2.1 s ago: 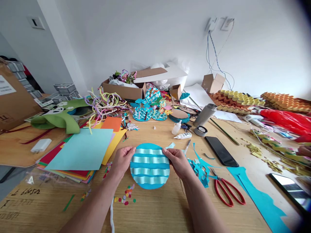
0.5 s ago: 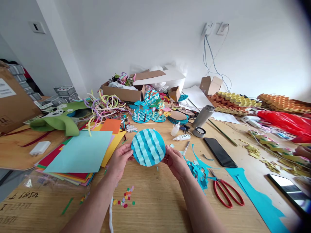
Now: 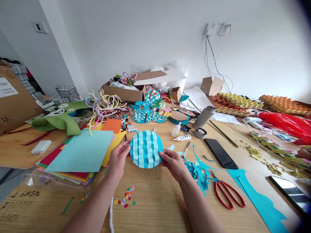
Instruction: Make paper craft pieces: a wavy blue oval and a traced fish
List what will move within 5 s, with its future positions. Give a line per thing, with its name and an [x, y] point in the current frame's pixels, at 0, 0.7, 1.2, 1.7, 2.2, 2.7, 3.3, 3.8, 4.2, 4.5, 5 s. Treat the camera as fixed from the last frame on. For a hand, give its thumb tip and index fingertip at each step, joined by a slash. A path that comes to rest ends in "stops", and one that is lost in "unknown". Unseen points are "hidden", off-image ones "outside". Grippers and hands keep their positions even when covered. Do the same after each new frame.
blue oval with wavy paper strips: [146, 150] [148, 150] [145, 150] [149, 143] [149, 142] [147, 140] [147, 141] stops
left hand: [133, 146]/[131, 141] [136, 148]/[136, 144] [132, 145]/[131, 142] [132, 144]/[135, 141] [144, 156]/[143, 148] [140, 153]/[139, 147] [141, 153]/[139, 147] [141, 154]/[138, 146] [140, 154]/[137, 146] [140, 153]/[137, 147] [140, 152]/[138, 150]
right hand: [161, 152]/[160, 157] [161, 152]/[159, 155] [160, 153]/[159, 159] [160, 154]/[159, 153] [153, 158]/[151, 155] [155, 154]/[154, 158] [152, 155]/[151, 159] [152, 155]/[151, 161] [152, 154]/[150, 161] stops

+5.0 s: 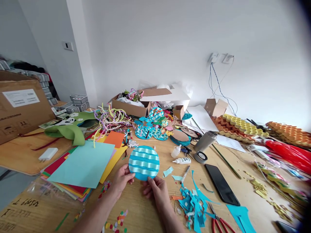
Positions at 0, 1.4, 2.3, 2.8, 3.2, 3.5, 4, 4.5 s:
blue oval with wavy paper strips: [144, 163] [143, 162] [142, 162] [142, 163] [149, 161] [153, 162] [160, 150] [161, 145]
left hand: [138, 172]/[136, 170] [138, 176]/[136, 166] [137, 176]/[135, 167] [138, 176]/[135, 167] [139, 170]/[135, 161] [135, 164]/[131, 159] [135, 165]/[133, 160] [135, 165]/[134, 161]
right hand: [148, 176]/[145, 183] [145, 175]/[147, 183] [144, 176]/[146, 184] [145, 176]/[146, 183] [154, 173]/[152, 179] [159, 170]/[159, 176] [164, 159]/[164, 163] [165, 149]/[166, 153]

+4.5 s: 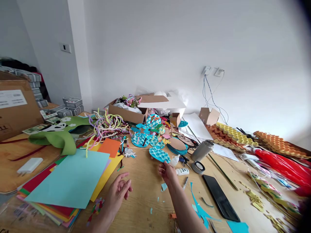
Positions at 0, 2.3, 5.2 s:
blue oval with wavy paper strips: [159, 155] [144, 169] [144, 169]
right hand: [163, 159]/[164, 163] [151, 150]/[153, 148] [173, 110]/[174, 111]

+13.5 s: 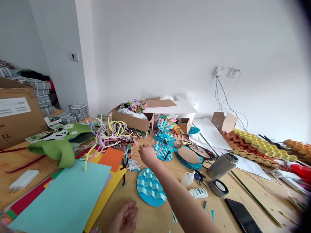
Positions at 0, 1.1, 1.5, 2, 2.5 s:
left hand: [137, 212]/[136, 204] outside outside outside outside
right hand: [140, 151]/[141, 150] outside outside outside outside

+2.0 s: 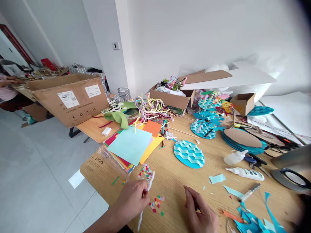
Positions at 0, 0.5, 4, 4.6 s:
white pipe cleaner: [145, 197] [107, 162] hidden hidden
left hand: [144, 192]/[146, 197] [107, 158]/[104, 163] unknown
right hand: [185, 195]/[183, 190] [185, 195]/[184, 191] [238, 210]/[232, 193] unknown

